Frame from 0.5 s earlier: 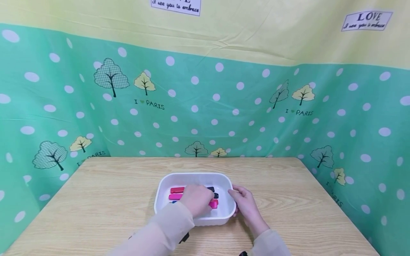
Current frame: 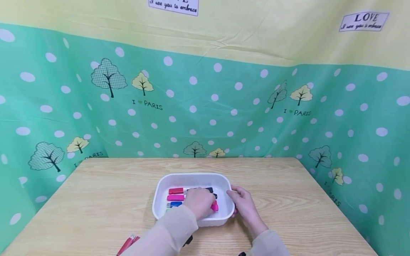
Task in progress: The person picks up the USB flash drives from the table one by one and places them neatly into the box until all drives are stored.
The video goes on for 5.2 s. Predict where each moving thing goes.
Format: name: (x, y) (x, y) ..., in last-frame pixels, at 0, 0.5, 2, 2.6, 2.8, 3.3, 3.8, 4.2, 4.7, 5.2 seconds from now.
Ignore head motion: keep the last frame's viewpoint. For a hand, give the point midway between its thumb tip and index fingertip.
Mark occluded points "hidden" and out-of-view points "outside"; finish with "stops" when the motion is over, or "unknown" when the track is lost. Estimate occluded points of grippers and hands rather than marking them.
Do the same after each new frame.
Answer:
left hand: (209, 211) (213, 209) (213, 212) (212, 212) (212, 212) (213, 212) (214, 211) (215, 204) (212, 196) (193, 188)

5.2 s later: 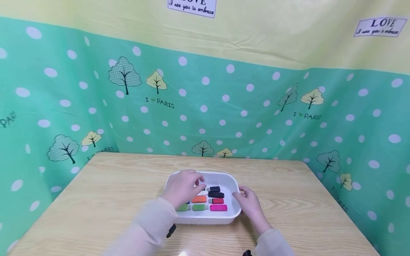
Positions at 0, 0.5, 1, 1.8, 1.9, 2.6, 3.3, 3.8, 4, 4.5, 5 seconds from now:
red USB flash drive with silver plug: hidden hidden hidden hidden hidden (139, 232) (140, 233) (139, 226) (143, 220) (163, 204) (181, 199)
left hand: (203, 186) (184, 187) (174, 199) (148, 223) (145, 227) (134, 238) (135, 240) (139, 233) (140, 226) (161, 208) (178, 202)

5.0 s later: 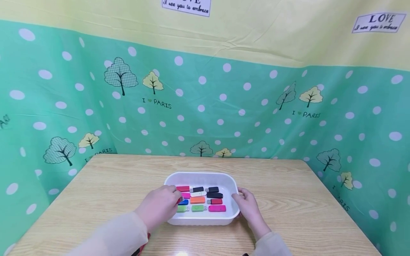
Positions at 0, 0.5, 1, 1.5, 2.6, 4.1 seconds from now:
red USB flash drive with silver plug: (179, 201) (182, 203) (184, 208) (184, 211) (185, 215) (181, 214)
left hand: (175, 204) (181, 210) (181, 215) (182, 217) (183, 217) (166, 211)

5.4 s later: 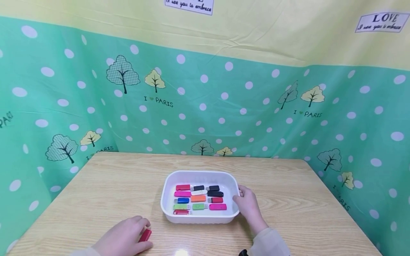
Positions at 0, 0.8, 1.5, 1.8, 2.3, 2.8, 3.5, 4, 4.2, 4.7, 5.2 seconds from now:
red USB flash drive: (145, 237) (146, 237) (145, 237) (147, 232) (152, 222) (163, 218) (182, 205) (193, 201) (196, 201) (206, 208) (208, 211)
left hand: (148, 241) (143, 244) (142, 243) (144, 240) (151, 231) (162, 227) (179, 212) (189, 207) (193, 206) (201, 213) (204, 215)

